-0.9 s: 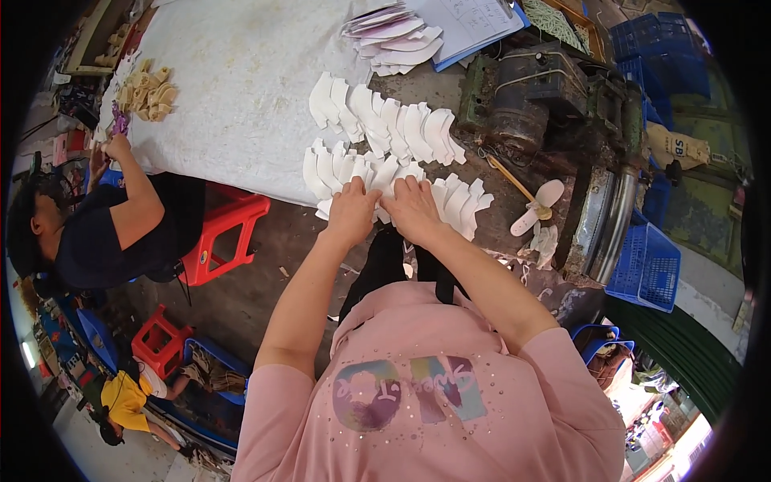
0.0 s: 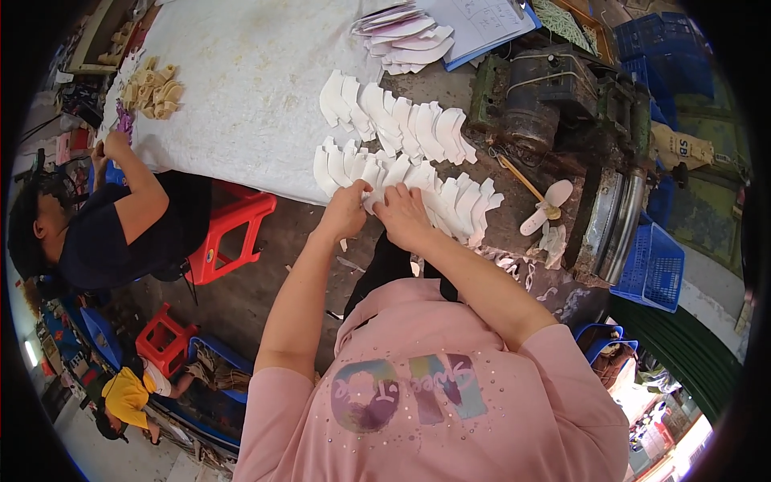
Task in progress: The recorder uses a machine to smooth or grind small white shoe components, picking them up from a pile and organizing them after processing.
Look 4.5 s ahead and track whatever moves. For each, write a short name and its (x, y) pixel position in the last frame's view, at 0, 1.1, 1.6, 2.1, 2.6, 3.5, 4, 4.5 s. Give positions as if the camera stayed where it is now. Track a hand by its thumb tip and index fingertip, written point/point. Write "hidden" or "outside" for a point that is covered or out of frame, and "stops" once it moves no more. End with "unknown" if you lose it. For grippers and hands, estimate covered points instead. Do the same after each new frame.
stack of purple and white shoe pieces: hidden (533, 202) (588, 217) (552, 194) (567, 217) (454, 206) (556, 207) (582, 230)
shiny purple shoe piece: hidden hidden hidden (641, 223) (592, 221) hidden hidden hidden
shiny purple shoe piece: hidden hidden hidden hidden hidden hidden (623, 218) (594, 227)
left hand: (361, 206)/(367, 191) (560, 209)/(553, 172) (608, 225)/(606, 187) (564, 208)/(567, 189) (565, 228)/(578, 207) (460, 211)/(473, 188) (572, 199)/(570, 175) (575, 239)/(591, 218)
right hand: (390, 220)/(380, 215) (539, 214)/(550, 201) (585, 228)/(600, 216) (644, 235)/(649, 231) (625, 219)/(630, 209) (608, 235)/(618, 218) (622, 232)/(628, 226) (623, 224)/(626, 214)

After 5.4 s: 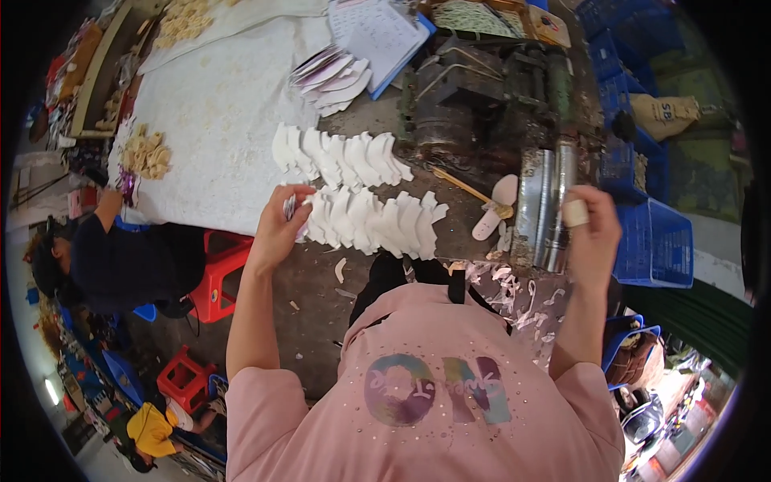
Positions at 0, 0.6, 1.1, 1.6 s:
stack of purple and white shoe pieces: (290, 207) (470, 202) (465, 201) (458, 217)
shiny purple shoe piece: hidden (511, 201) (584, 203) (508, 210)
left hand: (309, 215)/(314, 200) (499, 200)/(484, 158) (473, 208)/(485, 187) (470, 223)/(482, 199)
right hand: (564, 206)/(566, 191) (480, 215)/(487, 200) (600, 208)/(601, 201) (580, 204)/(583, 186)

